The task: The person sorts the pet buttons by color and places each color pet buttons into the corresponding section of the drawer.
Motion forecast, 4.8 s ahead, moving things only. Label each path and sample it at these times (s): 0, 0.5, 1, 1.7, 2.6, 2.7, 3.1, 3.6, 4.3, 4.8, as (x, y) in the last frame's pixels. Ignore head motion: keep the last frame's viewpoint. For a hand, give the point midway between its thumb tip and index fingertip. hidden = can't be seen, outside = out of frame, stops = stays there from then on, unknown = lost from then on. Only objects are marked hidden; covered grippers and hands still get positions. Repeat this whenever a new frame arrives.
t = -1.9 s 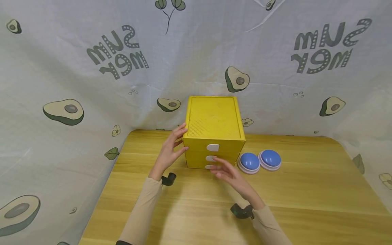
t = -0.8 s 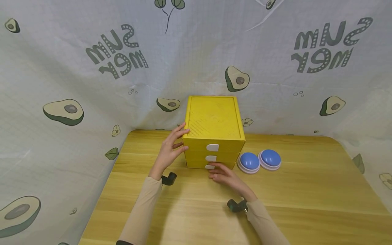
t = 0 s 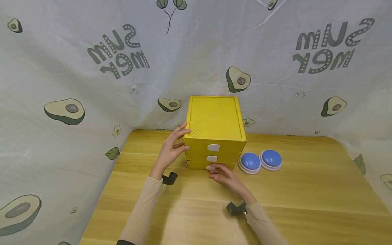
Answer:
yellow drawer with white handle: (210, 165) (211, 170) (211, 176) (212, 181) stops
right hand: (219, 173) (220, 182) (221, 194) (221, 206) (221, 213) (220, 213) (228, 208) (244, 191) (260, 173) (263, 165)

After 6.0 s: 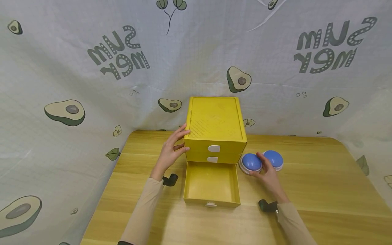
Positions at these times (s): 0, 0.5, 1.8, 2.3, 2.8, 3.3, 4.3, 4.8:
blue pet button: (251, 163) (251, 163) (255, 168) (249, 172) (230, 178) (211, 180) (199, 183) (198, 184)
right hand: (262, 164) (260, 163) (267, 167) (261, 173) (242, 177) (220, 180) (206, 182) (206, 183)

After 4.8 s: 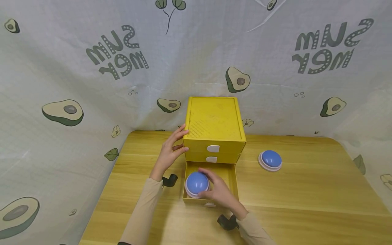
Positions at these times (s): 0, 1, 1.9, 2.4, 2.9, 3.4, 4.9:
right hand: (205, 183) (221, 177) (253, 172) (265, 171) (272, 168) (278, 164) (281, 158)

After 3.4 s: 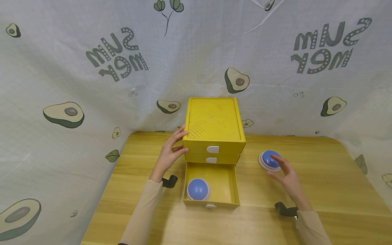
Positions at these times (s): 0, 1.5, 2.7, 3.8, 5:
blue pet button: (271, 161) (271, 160) (270, 161) (244, 175) (223, 182)
right hand: (279, 165) (281, 158) (281, 159) (255, 175) (231, 182)

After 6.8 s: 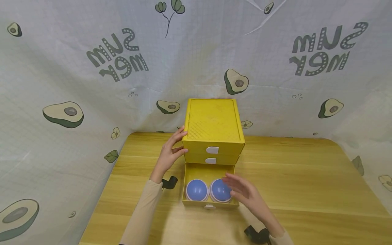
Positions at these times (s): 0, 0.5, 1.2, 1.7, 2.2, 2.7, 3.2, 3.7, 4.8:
yellow drawer with white handle: (210, 186) (210, 186) (210, 186) (210, 186) (210, 185) (210, 181) (210, 175) (209, 170) hidden
right hand: (236, 185) (231, 206) (224, 218) (221, 216) (221, 215) (220, 207) (219, 191) (218, 181) unknown

